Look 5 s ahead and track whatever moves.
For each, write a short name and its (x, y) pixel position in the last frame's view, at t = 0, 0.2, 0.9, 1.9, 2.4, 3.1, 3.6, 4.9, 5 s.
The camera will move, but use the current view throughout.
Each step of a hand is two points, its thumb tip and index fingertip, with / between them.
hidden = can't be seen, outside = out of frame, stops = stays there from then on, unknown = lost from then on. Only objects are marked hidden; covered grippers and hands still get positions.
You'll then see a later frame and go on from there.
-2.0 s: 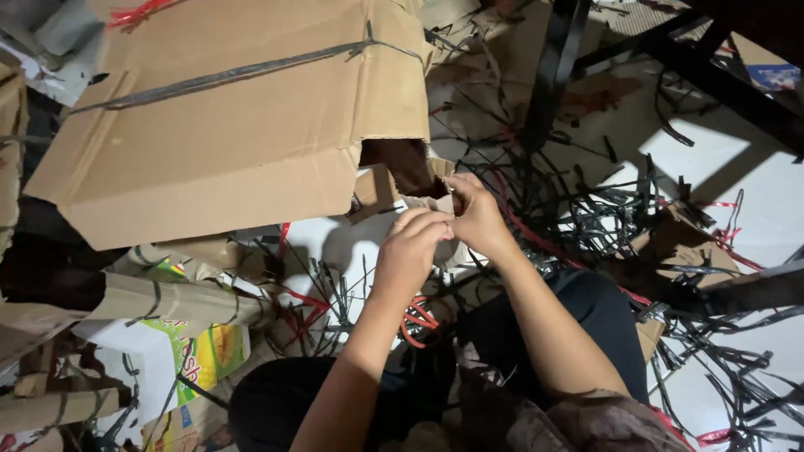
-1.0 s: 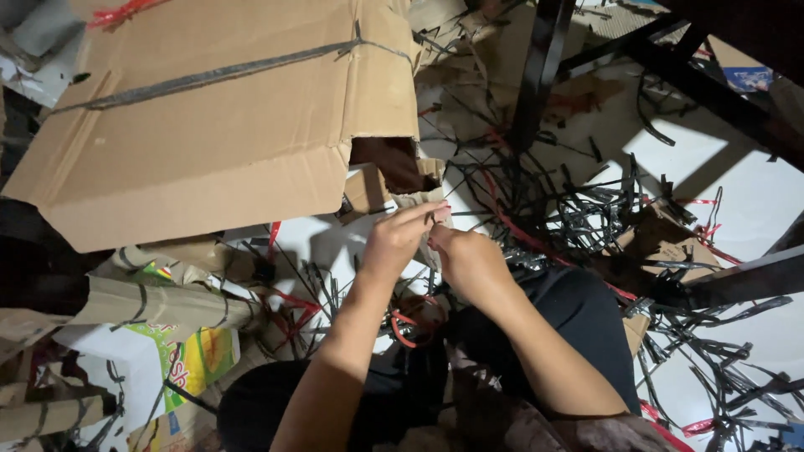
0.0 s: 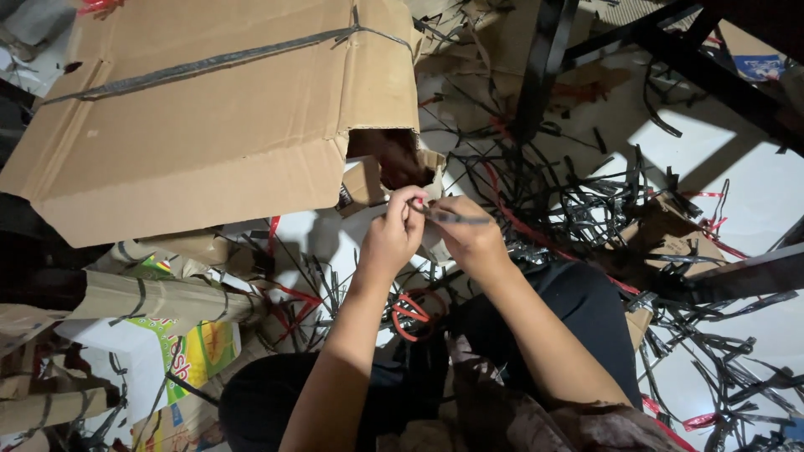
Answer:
long black plastic string: (430, 212) (423, 196) (427, 225) (422, 223) (423, 223) (421, 225) (434, 218) stops
left hand: (417, 206)/(424, 195) (418, 203)/(416, 182) (424, 224)/(432, 235) (424, 228)/(427, 216) (382, 246)/(392, 248) (421, 230)/(422, 226) (425, 211)/(390, 200) (405, 220)/(406, 215) (414, 227)/(416, 228)
right hand: (434, 212)/(422, 215) (431, 214)/(421, 214) (432, 226)/(432, 233) (428, 227)/(436, 243) (452, 227)/(444, 223) (427, 231)/(428, 218) (453, 190)/(453, 187) (448, 191)/(444, 191) (450, 203)/(445, 194)

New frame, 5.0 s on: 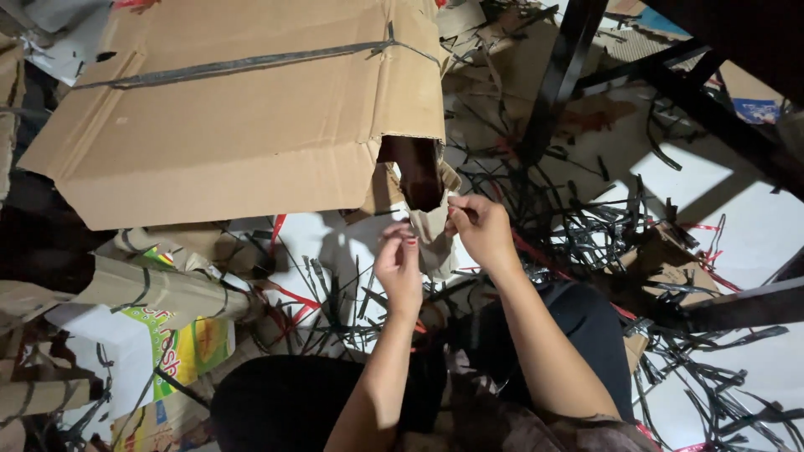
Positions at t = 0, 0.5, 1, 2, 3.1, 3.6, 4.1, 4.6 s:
long black plastic string: (432, 231) (456, 223) (454, 214) (427, 221) (419, 232) (431, 232) (440, 242) (439, 236)
left hand: (417, 236)/(418, 236) (458, 224)/(451, 221) (448, 218)/(454, 212) (432, 223)/(422, 226) (415, 250)/(400, 247) (395, 263)/(385, 244) (430, 287)/(445, 297) (392, 291)/(398, 319)
right hand: (452, 213)/(448, 205) (448, 217)/(447, 201) (458, 225)/(457, 220) (445, 221)/(437, 220) (442, 239)/(437, 240) (457, 215)/(458, 212) (478, 199)/(484, 208) (465, 180)/(476, 171)

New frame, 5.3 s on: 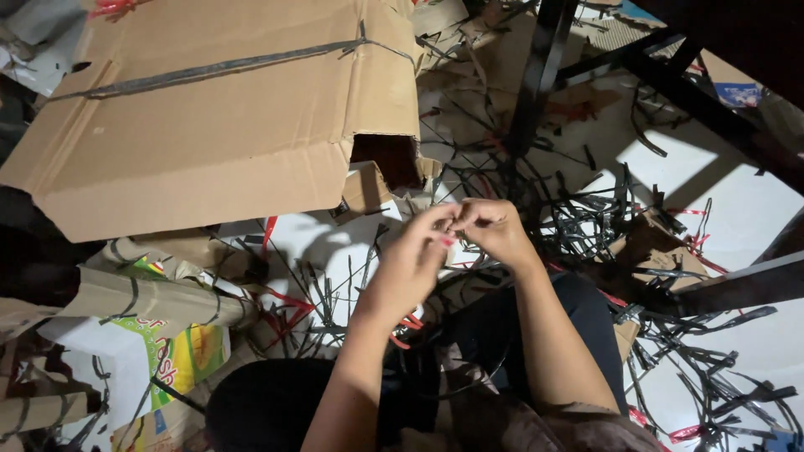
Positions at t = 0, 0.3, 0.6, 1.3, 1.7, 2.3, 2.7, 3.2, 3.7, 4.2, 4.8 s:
long black plastic string: (452, 226) (442, 214) (436, 211) (431, 216) (433, 216) (437, 218) (435, 215) (439, 233) (440, 230) (438, 222) (422, 226)
left hand: (445, 249)/(461, 210) (435, 228)/(438, 211) (441, 229)/(433, 229) (437, 227)/(426, 227) (435, 227)/(425, 230) (418, 223)/(420, 224) (404, 228)/(408, 226) (437, 229)/(438, 236) (439, 242)/(436, 244) (408, 227)/(401, 238) (409, 232)/(412, 240)
right hand: (453, 229)/(459, 237) (444, 228)/(452, 228) (436, 213)/(448, 205) (431, 214)/(433, 210) (439, 229)/(436, 228) (453, 210)/(454, 203) (454, 183)/(454, 170) (450, 257)/(448, 263) (451, 235)/(448, 234) (470, 199)/(474, 205) (467, 183)/(463, 202)

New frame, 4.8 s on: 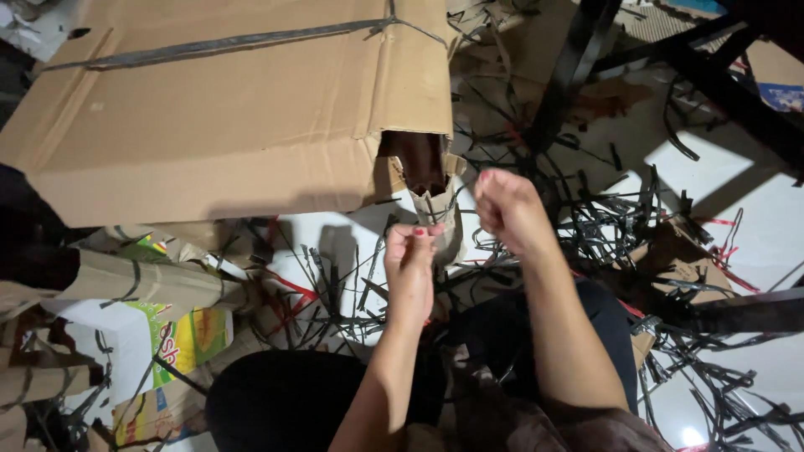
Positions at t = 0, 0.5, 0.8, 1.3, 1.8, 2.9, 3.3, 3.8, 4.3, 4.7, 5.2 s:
red-handled scissors: hidden hidden hidden (466, 295) (532, 261) (500, 248) (493, 255) (501, 255) (445, 320) (435, 312) (444, 320)
long black plastic string: (436, 220) (443, 218) (440, 220) (438, 229) (442, 224) (445, 234) (441, 237) (440, 258) (325, 304) hidden hidden
black plastic strip: hidden hidden hidden hidden hidden hidden hidden hidden hidden (366, 269) (332, 227)
left hand: (422, 225)/(424, 233) (446, 224)/(445, 221) (448, 231)/(450, 229) (453, 226)/(457, 242) (450, 229)/(452, 230) (440, 238)/(451, 261) (439, 240)/(446, 263) (436, 261)/(442, 280) (321, 285)/(326, 273) (386, 288)/(389, 270) (332, 242)/(323, 229)
right hand: (485, 176)/(480, 195) (469, 290)/(470, 294) (437, 299)/(439, 298) (459, 300)/(471, 293) (554, 294)/(522, 260) (505, 270)/(499, 270) (526, 292)/(487, 272) (522, 271)/(496, 280) (463, 295)/(444, 288) (441, 305)/(446, 302) (439, 327)/(449, 308)

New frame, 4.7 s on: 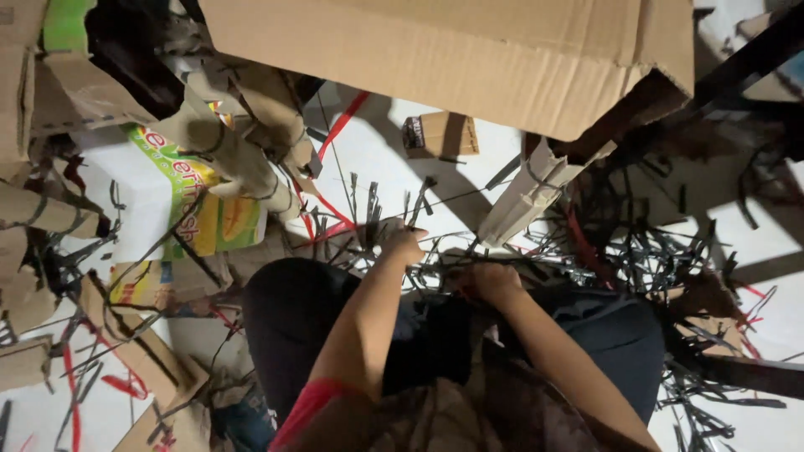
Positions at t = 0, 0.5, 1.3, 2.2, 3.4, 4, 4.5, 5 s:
red-handled scissors: (462, 286) (465, 297) (466, 293) (473, 257) (474, 257) (475, 263) stops
black plastic strip: (408, 223) (421, 166) (390, 188) (410, 197) (418, 214) stops
left hand: (423, 247)/(428, 232) (418, 181)/(408, 165) (384, 191)/(395, 207) (407, 205)/(404, 200) (429, 226)/(427, 217) (429, 230)/(432, 226) (428, 232)/(428, 225) (432, 219)/(426, 217)
right hand: (471, 282)/(475, 280) (461, 301)/(472, 288) (460, 295)/(470, 287) (475, 285)/(466, 265) (483, 280)/(474, 283) (469, 275)/(486, 291) (474, 275)/(469, 290) (474, 277)/(469, 294)

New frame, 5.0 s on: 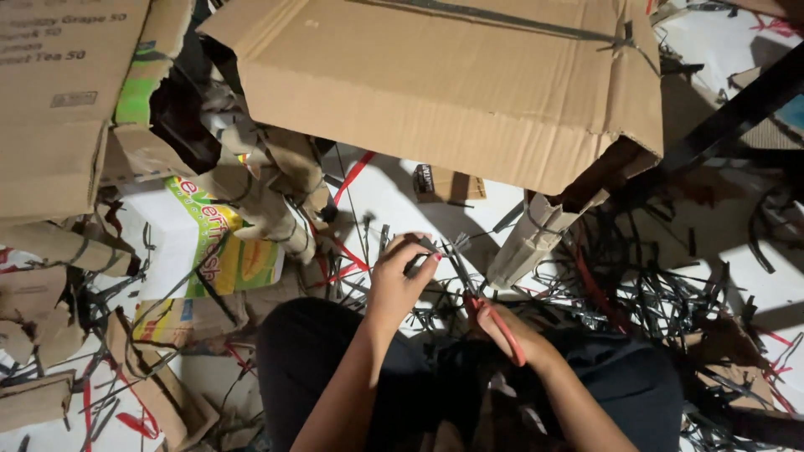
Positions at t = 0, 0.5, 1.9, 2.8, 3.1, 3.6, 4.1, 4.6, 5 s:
left hand: (439, 256)/(433, 254) (444, 262)/(438, 259) (449, 263)/(444, 262) (444, 261)/(442, 265) (450, 270)/(444, 268) (443, 268)/(445, 262) (448, 273)/(450, 269) (449, 271)/(445, 261) (442, 261)/(451, 260)
right hand: (480, 312)/(475, 329) (471, 305)/(477, 334) (468, 300)/(458, 346) (478, 312)/(480, 363) (476, 318)/(483, 360) (473, 319)/(481, 348) (478, 316)/(484, 359) (474, 314)/(472, 349) (529, 308)/(489, 354)

